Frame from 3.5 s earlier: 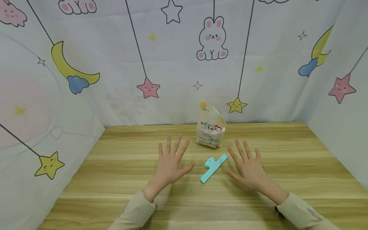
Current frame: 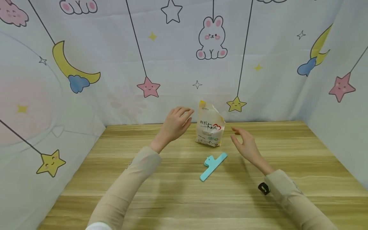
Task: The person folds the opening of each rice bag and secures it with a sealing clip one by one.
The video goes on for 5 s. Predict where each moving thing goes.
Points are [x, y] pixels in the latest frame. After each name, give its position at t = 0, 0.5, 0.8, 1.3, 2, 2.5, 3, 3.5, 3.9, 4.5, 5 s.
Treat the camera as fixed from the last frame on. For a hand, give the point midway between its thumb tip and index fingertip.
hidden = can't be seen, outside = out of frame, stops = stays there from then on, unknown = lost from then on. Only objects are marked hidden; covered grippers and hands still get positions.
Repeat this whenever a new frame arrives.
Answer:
left hand: [189, 115] [193, 110] [196, 108] [203, 106] [209, 106] [214, 108] [214, 109] [215, 109] [214, 110] stops
right hand: [228, 131] [227, 127] [226, 124] [224, 121] [221, 119] [219, 117] [216, 114] [216, 112] [216, 112] [215, 114] [215, 115]

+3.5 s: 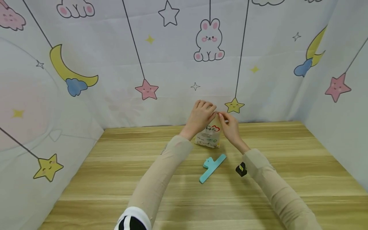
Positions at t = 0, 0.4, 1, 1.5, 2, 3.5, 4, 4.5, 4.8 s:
left hand: [213, 111] [212, 111] [212, 113] [210, 113] [208, 113] [206, 111] stops
right hand: [214, 114] [214, 113] [213, 115] [213, 116] [214, 118] [217, 122] stops

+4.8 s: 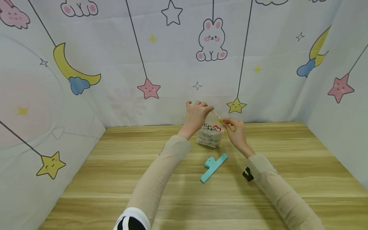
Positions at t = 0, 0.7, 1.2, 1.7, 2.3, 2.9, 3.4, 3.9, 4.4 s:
right hand: [218, 122] [219, 122] [222, 125] [218, 132] [210, 146] [206, 157] [205, 161] [205, 164] [208, 164]

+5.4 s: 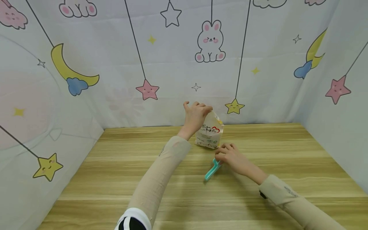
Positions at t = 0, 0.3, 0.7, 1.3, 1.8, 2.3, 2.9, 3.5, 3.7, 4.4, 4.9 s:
turquoise sealing clip: [216, 166] [219, 159] [221, 153] [224, 140] [228, 130] [231, 120] [229, 115] [225, 114] [224, 114] stops
right hand: [214, 162] [217, 158] [220, 151] [222, 136] [228, 128] [233, 117] [231, 111] [226, 110] [225, 111] stops

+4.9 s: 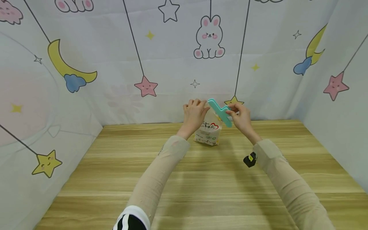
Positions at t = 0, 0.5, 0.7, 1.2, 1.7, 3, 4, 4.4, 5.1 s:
left hand: [205, 105] [204, 104] [203, 104] [203, 104] [203, 104] [206, 102] [213, 107] [210, 108] [210, 109]
right hand: [222, 109] [221, 109] [220, 109] [220, 109] [220, 109] [220, 111] [217, 118] stops

